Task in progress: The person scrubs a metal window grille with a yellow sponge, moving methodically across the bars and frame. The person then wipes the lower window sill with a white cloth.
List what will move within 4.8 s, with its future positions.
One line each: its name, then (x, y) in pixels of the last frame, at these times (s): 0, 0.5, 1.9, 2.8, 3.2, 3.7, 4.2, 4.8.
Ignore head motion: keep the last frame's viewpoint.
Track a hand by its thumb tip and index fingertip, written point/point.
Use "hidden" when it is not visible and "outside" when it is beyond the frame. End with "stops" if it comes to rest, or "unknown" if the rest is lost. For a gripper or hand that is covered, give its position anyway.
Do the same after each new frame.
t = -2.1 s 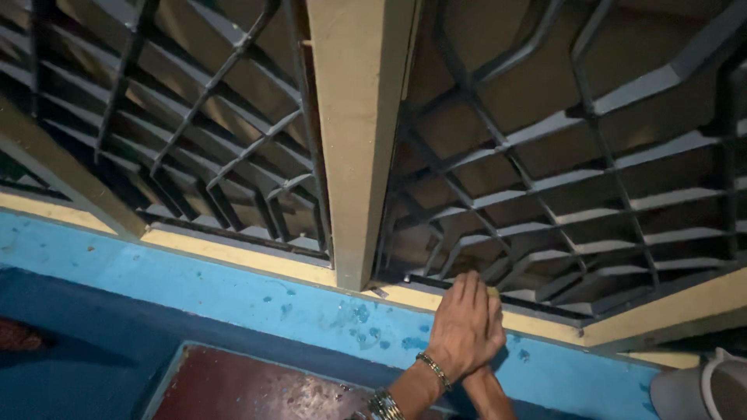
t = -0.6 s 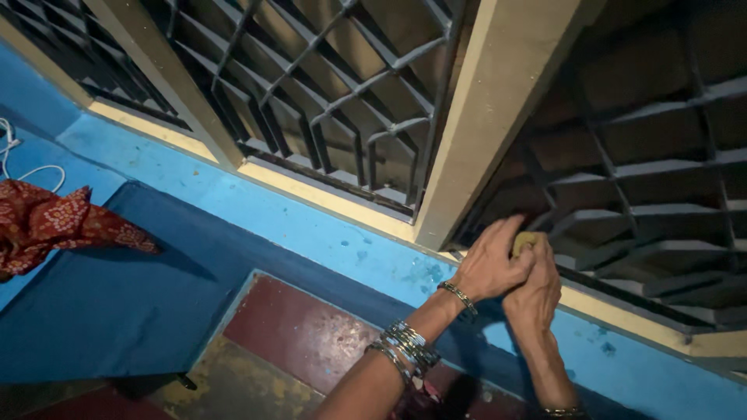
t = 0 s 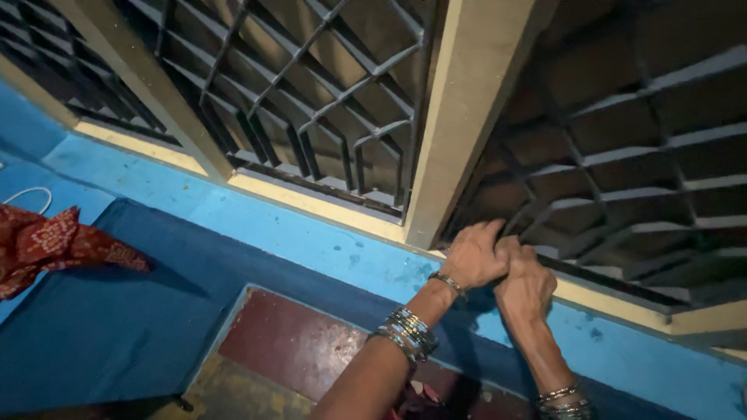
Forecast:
small yellow sponge: (497, 244) (489, 250) hidden (524, 262) (526, 264) (530, 265) (533, 267) hidden
left hand: (503, 248)/(500, 220) (482, 263)/(478, 230) (496, 247)/(492, 228) (530, 306)/(530, 270) (493, 263)/(487, 239) (548, 287)/(544, 258) (530, 299)/(530, 261) (551, 312)/(560, 276)
right hand: (502, 263)/(503, 245) (489, 271)/(493, 239) (467, 269)/(475, 264) (500, 292)/(526, 264) (463, 261)/(471, 243) (531, 287)/(537, 265) (526, 291)/(533, 263) (538, 304)/(553, 277)

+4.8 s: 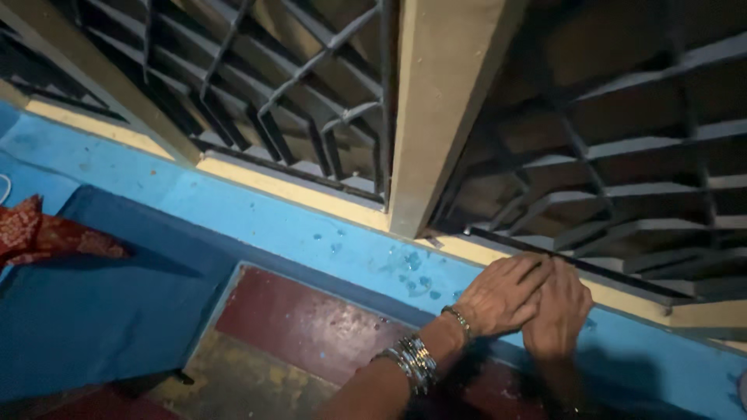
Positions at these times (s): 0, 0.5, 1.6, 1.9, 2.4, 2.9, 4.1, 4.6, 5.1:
small yellow sponge: hidden hidden hidden hidden hidden hidden (437, 239) (446, 238) (418, 241)
left hand: (536, 302)/(547, 265) (500, 287)/(504, 243) (467, 275)/(471, 237) (469, 284)/(472, 241) (469, 281)/(472, 240) (492, 284)/(500, 247) (424, 295)/(432, 246) (440, 301)/(446, 252) (416, 294)/(416, 244)
right hand: (523, 293)/(539, 265) (469, 259)/(487, 239) (467, 249)/(467, 235) (476, 256)/(475, 238) (472, 259)/(471, 234) (502, 261)/(501, 239) (431, 270)/(430, 242) (446, 275)/(442, 246) (423, 271)/(415, 242)

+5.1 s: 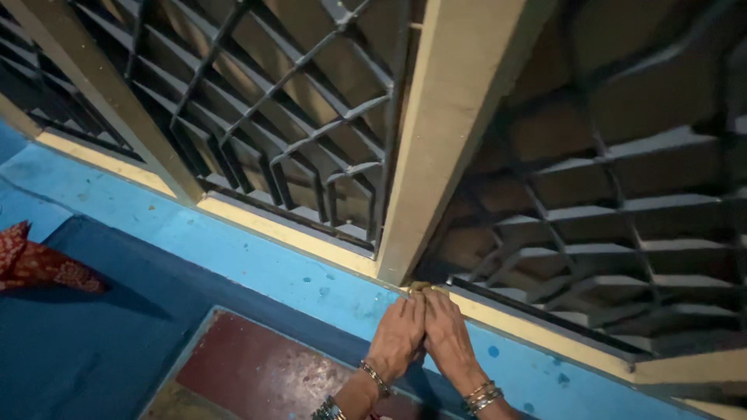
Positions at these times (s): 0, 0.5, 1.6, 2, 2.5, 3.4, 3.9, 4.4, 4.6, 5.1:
left hand: (415, 342)/(418, 291) (410, 327)/(409, 297) (415, 321)/(414, 289) (410, 316)/(410, 284) (406, 330)/(406, 291) (392, 319)/(403, 292) (400, 316)/(414, 295) (402, 311)/(413, 298) (397, 307)/(407, 295) (404, 309)/(415, 297)
right hand: (424, 318)/(417, 289) (414, 317)/(402, 300) (418, 305)/(414, 281) (423, 298)/(414, 280) (410, 299)/(403, 284) (405, 305)/(404, 285) (419, 304)/(415, 286) (421, 300)/(419, 280) (416, 294)/(410, 277) (417, 305)/(417, 277)

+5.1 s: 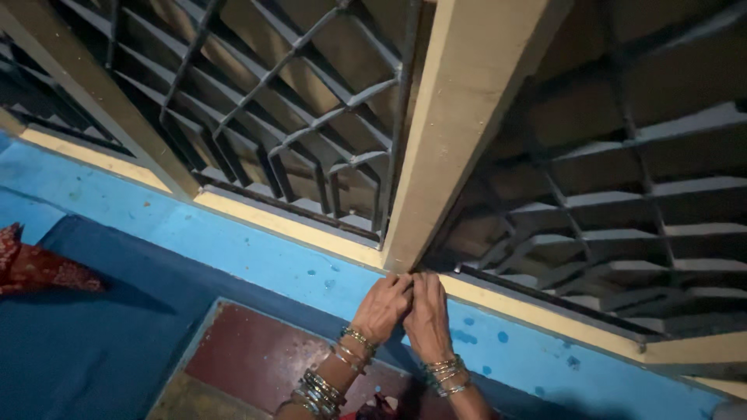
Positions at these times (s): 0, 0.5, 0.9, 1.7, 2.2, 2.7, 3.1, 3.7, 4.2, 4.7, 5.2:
small yellow sponge: (416, 279) (425, 284) (456, 292) (518, 308) (445, 283) (520, 305) (454, 285) (412, 284) (400, 296) (403, 290) (398, 289)
left hand: (400, 305)/(411, 291) (407, 322)/(419, 300) (400, 314)/(411, 296) (505, 344)/(510, 331) (426, 319)/(436, 304) (504, 342)/(511, 327) (433, 320)/(443, 306) (402, 324)/(413, 304) (379, 324)/(392, 301) (390, 308)/(395, 289) (392, 309)/(394, 297)
right hand: (413, 300)/(412, 272) (427, 313)/(422, 283) (424, 302)/(416, 282) (519, 347)/(517, 316) (449, 324)/(442, 291) (518, 343)/(517, 314) (455, 323)/(448, 287) (423, 309)/(414, 285) (402, 305)/(397, 286) (399, 308)/(402, 273) (393, 308)/(392, 278)

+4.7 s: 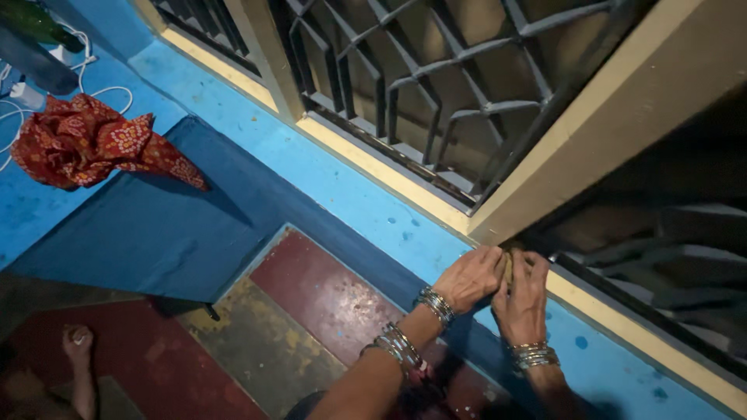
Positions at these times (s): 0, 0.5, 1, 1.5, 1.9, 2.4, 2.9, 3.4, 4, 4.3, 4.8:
small yellow sponge: (508, 266) (502, 263) (500, 264) (593, 291) (621, 318) (683, 362) outside outside hidden hidden hidden
left hand: (486, 279)/(497, 262) (488, 280)/(492, 270) (484, 292)/(495, 275) (570, 327)/(587, 308) (595, 350)/(611, 334) (587, 328)/(607, 314) (597, 339)/(614, 323) outside outside outside outside
right hand: (498, 282)/(514, 248) (492, 280)/(503, 251) (497, 285)/(503, 264) (582, 326)/(595, 297) (605, 351)/(627, 321) (594, 335)/(613, 303) (602, 333)/(626, 306) outside outside outside outside

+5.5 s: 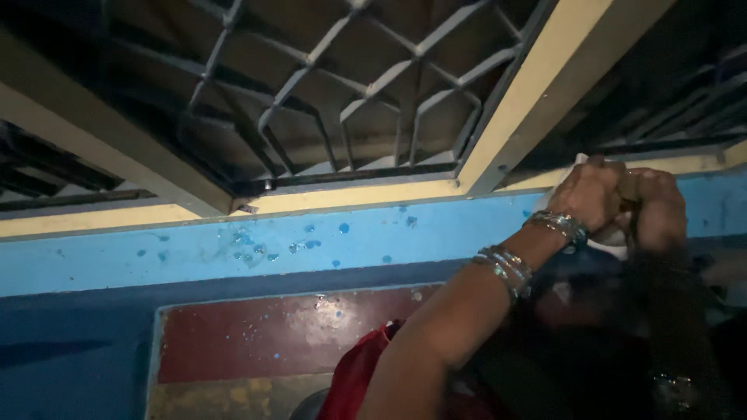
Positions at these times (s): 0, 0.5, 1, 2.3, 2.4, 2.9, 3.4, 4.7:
small yellow sponge: (628, 187) hidden hidden hidden hidden hidden hidden outside
left hand: (620, 198)/(620, 175) (640, 198)/(614, 165) (637, 189)/(618, 181) (656, 187)/(626, 186) (657, 186)/(625, 189) (639, 183)/(615, 184) (638, 189)/(610, 188) outside
right hand: (648, 172)/(632, 174) (640, 172)/(626, 179) (629, 192)/(618, 188) (643, 177)/(621, 176) (640, 176)/(616, 174) (616, 179)/(606, 184) (614, 185)/(602, 186) outside

